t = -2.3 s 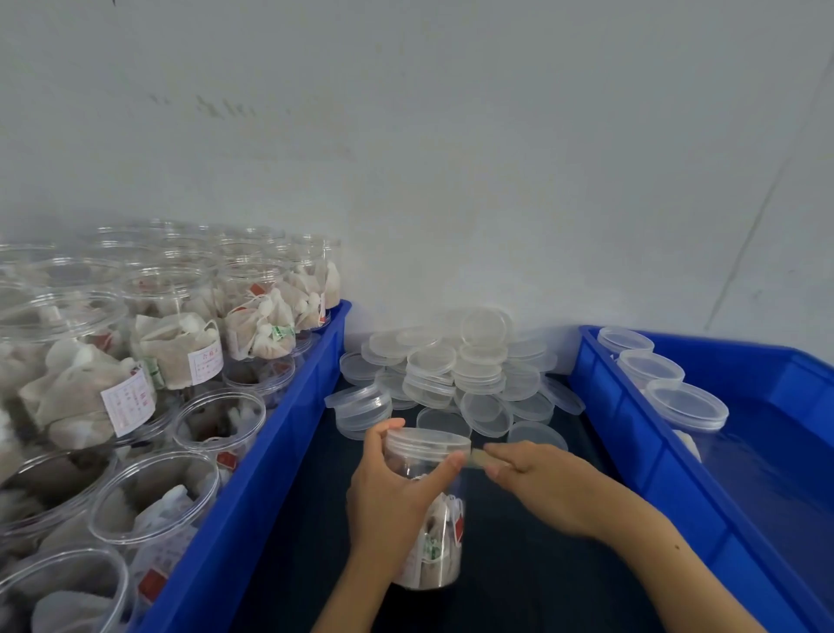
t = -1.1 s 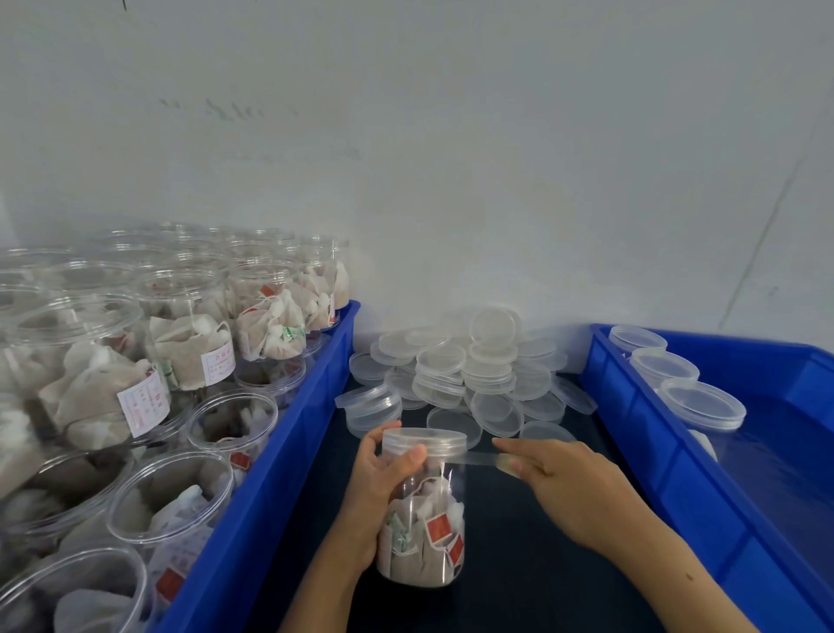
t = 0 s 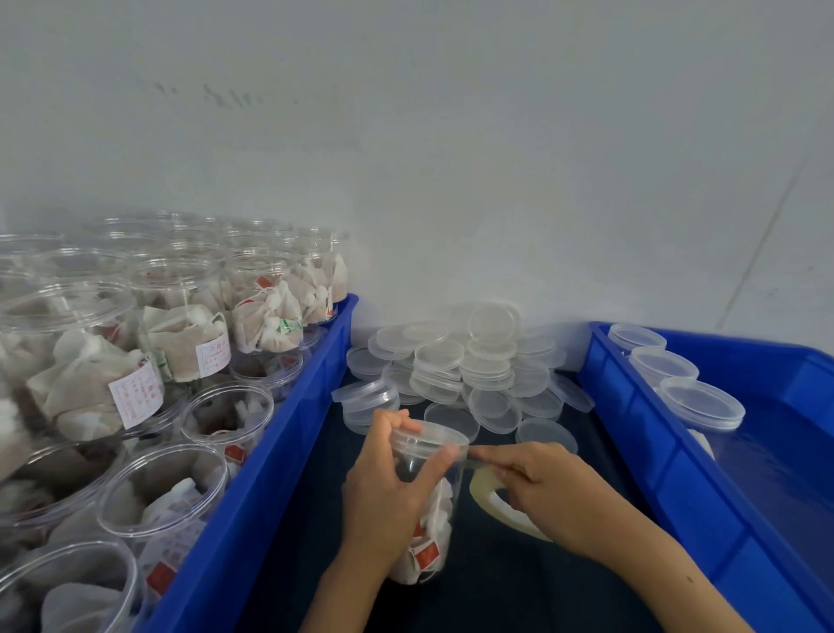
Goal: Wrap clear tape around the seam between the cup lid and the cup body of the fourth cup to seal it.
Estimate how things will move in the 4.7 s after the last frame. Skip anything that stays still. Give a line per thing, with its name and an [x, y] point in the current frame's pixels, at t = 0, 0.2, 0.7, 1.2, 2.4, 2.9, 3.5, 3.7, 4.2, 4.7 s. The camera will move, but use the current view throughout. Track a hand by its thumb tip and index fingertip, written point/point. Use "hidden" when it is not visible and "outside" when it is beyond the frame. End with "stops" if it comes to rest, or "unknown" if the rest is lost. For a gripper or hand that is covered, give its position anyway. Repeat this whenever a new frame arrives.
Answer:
lidded clear cup with white bags: [421, 504] [416, 505] [408, 501] [414, 503] [423, 497] [410, 493] [400, 495] [406, 500] [416, 497] [412, 495]
roll of clear tape: [521, 502] [536, 512] [510, 473] [511, 468] [511, 485] [510, 492] [535, 455] [527, 451] [523, 469] [509, 471]
left hand: [453, 451]/[425, 429] [459, 460]/[418, 423] [438, 449]/[405, 426] [427, 457]/[406, 434] [465, 452]/[433, 431] [449, 449]/[408, 423] [440, 450]/[400, 426] [435, 448]/[401, 430] [410, 428]/[436, 428] [430, 436]/[429, 434]
right hand: [492, 458]/[448, 443] [490, 456]/[465, 476] [481, 463]/[491, 503] [462, 451]/[465, 457] [463, 450]/[457, 452] [467, 445]/[497, 502] [513, 445]/[492, 454] [500, 441]/[494, 450] [494, 437]/[468, 398] [481, 437]/[456, 431]

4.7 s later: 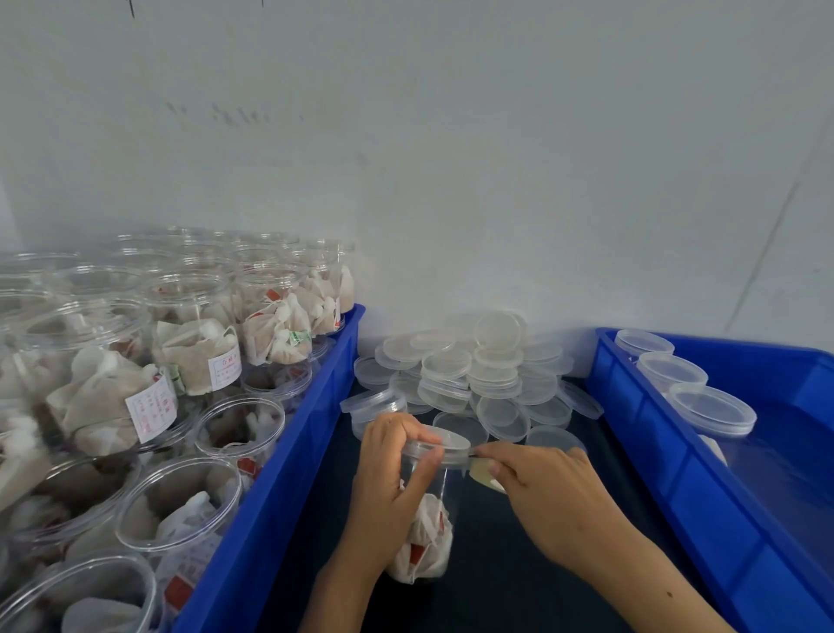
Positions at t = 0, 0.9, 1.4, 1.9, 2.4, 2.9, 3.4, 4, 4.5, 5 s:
lidded clear cup with white bags: [425, 506] [415, 506] [434, 518] [442, 520] [430, 513] [433, 495] [440, 516] [444, 529] [446, 521] [432, 521]
roll of clear tape: [521, 480] [514, 466] [540, 486] [541, 505] [537, 538] [524, 595] [583, 496] [544, 486] [560, 497] [535, 517]
left hand: [441, 446]/[440, 444] [453, 473]/[411, 432] [451, 503]/[429, 446] [477, 516]/[457, 446] [477, 487]/[434, 439] [471, 502]/[427, 434] [471, 504]/[439, 448] [456, 510]/[440, 443] [494, 488]/[458, 425] [475, 475]/[434, 434]
right hand: [492, 447]/[467, 440] [467, 445]/[513, 475] [487, 456]/[494, 481] [499, 465]/[495, 476] [497, 472]/[500, 500] [490, 521]/[470, 531] [522, 484]/[522, 501] [491, 476]/[470, 431] [495, 466]/[491, 480] [475, 478]/[524, 539]

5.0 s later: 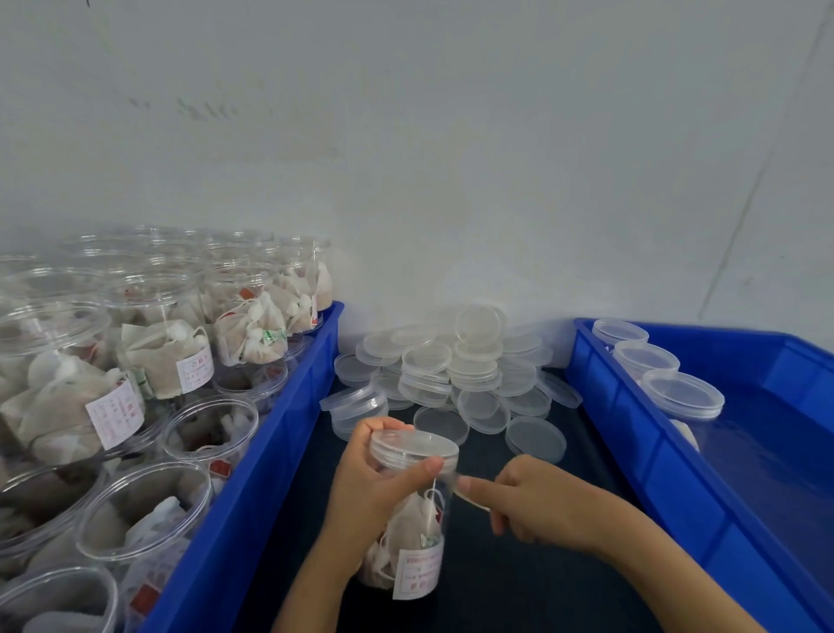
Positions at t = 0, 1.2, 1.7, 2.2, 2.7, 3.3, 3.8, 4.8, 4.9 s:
lidded clear cup with white bags: [408, 516] [409, 513] [389, 508] [394, 515] [403, 515] [432, 514] [445, 525] [437, 528] [437, 529]
roll of clear tape: [508, 506] [505, 477] [490, 488] [494, 483] [494, 472] [512, 472] [537, 495] hidden hidden
left hand: [449, 468]/[410, 428] [414, 451]/[423, 432] [416, 470]/[386, 441] [404, 478]/[390, 447] [415, 470]/[391, 444] [463, 476]/[426, 446] [494, 495]/[482, 431] [490, 521]/[495, 444] [489, 518]/[495, 441]
right hand: [449, 471]/[498, 529] [439, 457]/[433, 467] [429, 460]/[440, 490] [428, 455]/[456, 488] [442, 447]/[439, 439] [480, 439]/[463, 442] [495, 468]/[493, 472] [494, 491]/[484, 492] [496, 491]/[492, 496]

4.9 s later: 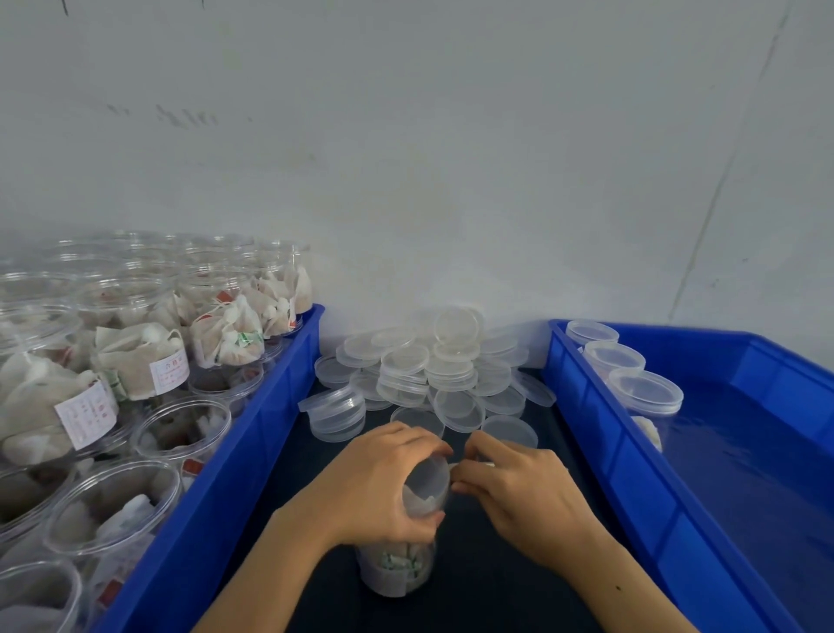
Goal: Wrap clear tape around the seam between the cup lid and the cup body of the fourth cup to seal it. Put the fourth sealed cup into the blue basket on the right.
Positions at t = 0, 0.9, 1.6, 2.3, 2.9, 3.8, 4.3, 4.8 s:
lidded clear cup with white bags: [401, 522] [412, 520] [412, 519] [417, 531] [413, 524] stops
roll of clear tape: hidden [540, 533] [540, 507] [522, 447] [534, 506] stops
left hand: [451, 510]/[460, 437] [468, 476]/[425, 415] [468, 486]/[428, 423] [474, 509]/[444, 432] [464, 500]/[452, 430] [465, 478]/[455, 429] [416, 535]/[369, 426] [428, 584]/[402, 477]
right hand: [457, 484]/[456, 489] [462, 490]/[456, 487] [463, 461]/[456, 456] [491, 396]/[485, 400] [480, 493]/[495, 442] [481, 496]/[480, 464] [446, 519]/[460, 451] [396, 563]/[435, 455]

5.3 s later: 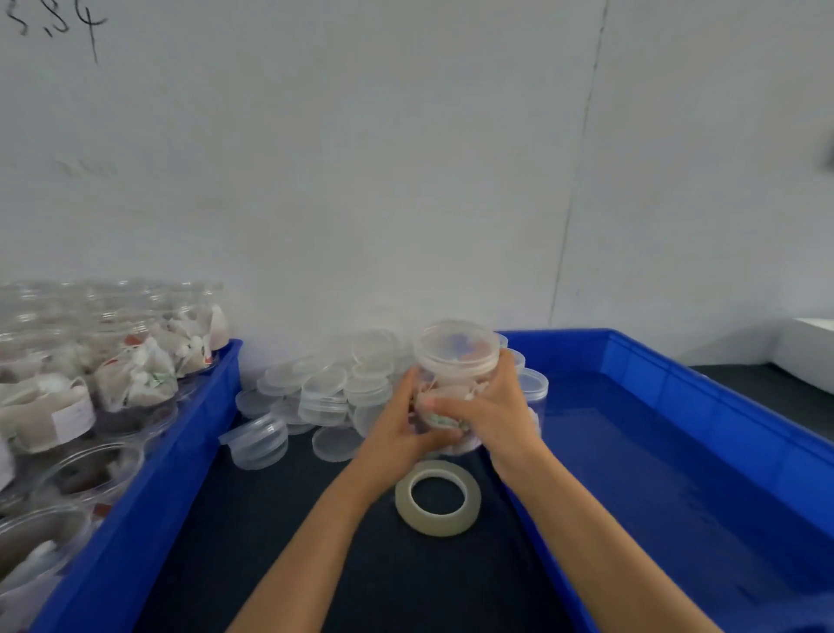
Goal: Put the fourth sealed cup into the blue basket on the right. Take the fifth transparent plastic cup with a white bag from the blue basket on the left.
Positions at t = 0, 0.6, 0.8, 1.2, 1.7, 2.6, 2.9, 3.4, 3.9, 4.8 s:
lidded clear cup with white bags: [455, 386] [569, 412] [563, 429] [558, 439] [549, 436] [545, 427] stops
clear cup with white bags: [130, 359] [130, 359] [130, 359] [130, 359] [130, 359] [130, 359] [130, 359] [130, 359] [143, 370] [140, 363]
left hand: [457, 438]/[445, 377] [568, 424]/[542, 406] [557, 433]/[530, 397] [552, 441]/[540, 390] [567, 453]/[538, 402] [286, 554]/[290, 523] [284, 554]/[285, 516] [168, 401]/[156, 379] [147, 389]/[102, 378] [126, 374]/[88, 368]
right hand: [424, 405]/[466, 355] [541, 424]/[580, 391] [534, 441]/[568, 407] [531, 444]/[559, 416] [564, 456]/[573, 417] [332, 535]/[307, 524] [318, 539]/[289, 540] [219, 404]/[203, 385] [116, 380]/[170, 334] [93, 369]/[160, 331]

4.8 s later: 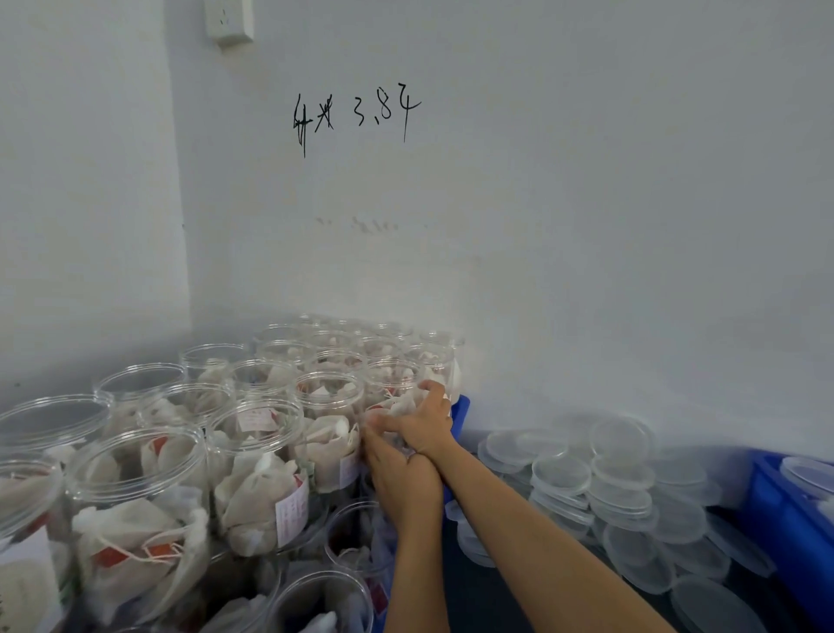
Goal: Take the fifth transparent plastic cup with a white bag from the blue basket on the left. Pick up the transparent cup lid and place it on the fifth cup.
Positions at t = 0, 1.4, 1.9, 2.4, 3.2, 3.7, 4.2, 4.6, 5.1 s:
clear cup with white bags: [394, 411] outside [604, 632] [606, 626] outside outside outside outside outside
translucent round cup lid: [717, 610] [717, 610] [717, 610] [714, 607] [687, 583] [711, 632] [701, 609] [677, 611] [701, 618]
left hand: [397, 431]/[365, 414] outside/[579, 584] unknown
right hand: [367, 415]/[416, 384] outside/[623, 615] unknown

